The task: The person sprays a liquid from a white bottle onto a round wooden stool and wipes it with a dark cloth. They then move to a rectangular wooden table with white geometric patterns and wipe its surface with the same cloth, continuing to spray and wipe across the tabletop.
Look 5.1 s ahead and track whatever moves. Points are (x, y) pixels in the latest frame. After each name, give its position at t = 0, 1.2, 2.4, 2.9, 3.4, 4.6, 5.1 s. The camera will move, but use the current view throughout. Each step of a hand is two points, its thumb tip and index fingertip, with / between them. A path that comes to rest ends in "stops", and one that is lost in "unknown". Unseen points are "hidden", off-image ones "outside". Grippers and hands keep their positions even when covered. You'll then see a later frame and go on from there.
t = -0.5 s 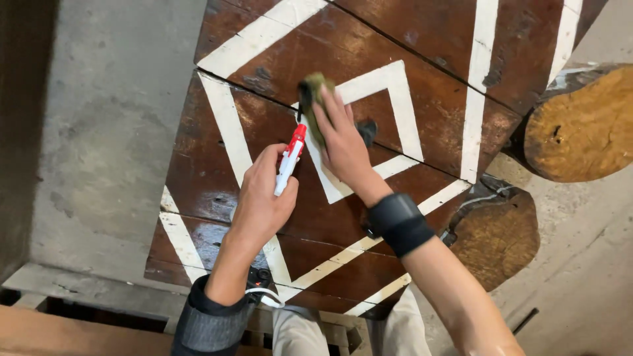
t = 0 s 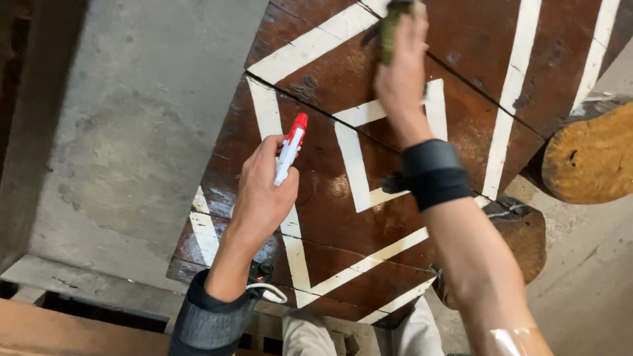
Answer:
white spray bottle with red nozzle: (289, 152) (219, 163) (294, 297) (260, 337) (236, 345) outside outside
dark olive-green cloth: (393, 33) (288, 92) (345, 134) (304, 176) (290, 217) (162, 280) (250, 232)
left hand: (289, 165)/(287, 141) (216, 179)/(214, 149) (301, 308)/(291, 285) (265, 348)/(256, 329) (243, 355)/(235, 337) outside outside
right hand: (394, 61)/(405, 14) (317, 113)/(290, 100) (374, 158)/(350, 139) (317, 200)/(295, 182) (319, 231)/(293, 223) (193, 285)/(158, 280) (275, 240)/(248, 230)

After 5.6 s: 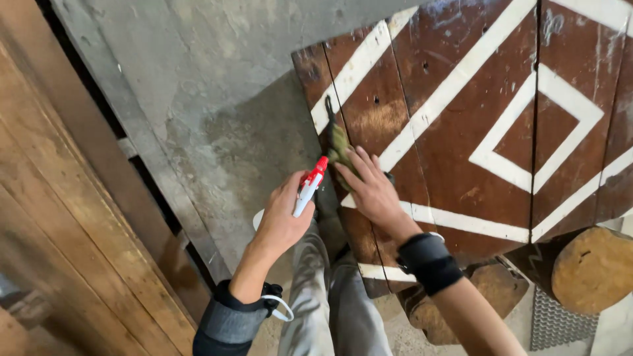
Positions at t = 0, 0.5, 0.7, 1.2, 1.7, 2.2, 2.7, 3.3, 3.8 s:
white spray bottle with red nozzle: (309, 189) (329, 249) (339, 268) (349, 283) (327, 302) (335, 322) (331, 302) (335, 310) (350, 314)
dark olive-green cloth: (340, 150) (372, 131) (350, 184) (433, 196) (380, 255) (361, 240) (428, 229) (404, 240) (360, 248)
left hand: (309, 198)/(309, 174) (331, 260)/(331, 238) (341, 279)/(342, 258) (349, 292)/(351, 279) (327, 311)/(326, 292) (332, 330)/(336, 311) (326, 311)/(332, 296) (333, 318)/(338, 299) (348, 322)/(353, 303)
right hand: (356, 186)/(337, 163) (366, 156)/(371, 127) (353, 220)/(341, 194) (421, 219)/(427, 195) (384, 275)/(374, 260) (360, 261)/(356, 241) (414, 246)/(422, 226) (406, 262)/(397, 242) (363, 277)/(352, 258)

